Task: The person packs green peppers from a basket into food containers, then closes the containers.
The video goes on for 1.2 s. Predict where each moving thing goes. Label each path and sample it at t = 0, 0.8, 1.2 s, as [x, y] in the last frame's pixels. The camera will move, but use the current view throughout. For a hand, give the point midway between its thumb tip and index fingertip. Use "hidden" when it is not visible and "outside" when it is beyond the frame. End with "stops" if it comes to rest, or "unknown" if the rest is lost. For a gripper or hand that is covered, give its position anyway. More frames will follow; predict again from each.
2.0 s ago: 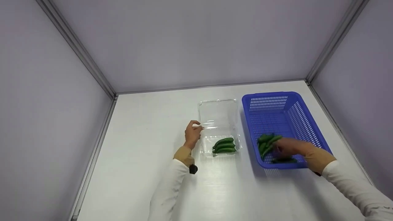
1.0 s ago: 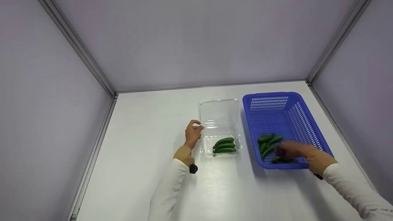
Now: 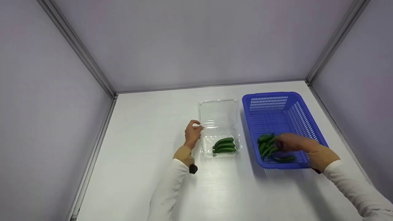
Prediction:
curved green pepper: [269, 142] [265, 135] hidden
right hand: [278, 148] [271, 133] unknown

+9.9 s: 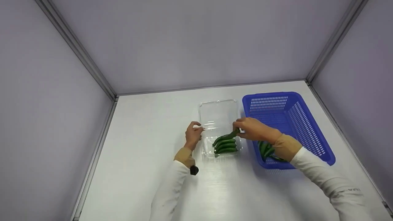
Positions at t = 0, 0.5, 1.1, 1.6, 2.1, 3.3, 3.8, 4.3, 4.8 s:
dark green pepper: [231, 135] [228, 142] [224, 144] stops
right hand: [236, 133] [236, 138] [232, 142] [232, 143] [235, 142] [247, 135] [256, 137] [259, 139] [270, 150]

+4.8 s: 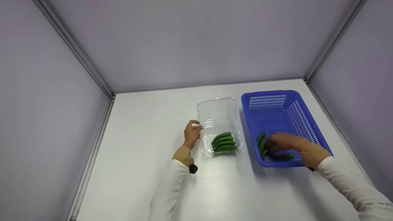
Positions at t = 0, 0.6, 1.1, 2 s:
right hand: [269, 148] [278, 156] [279, 156] unknown

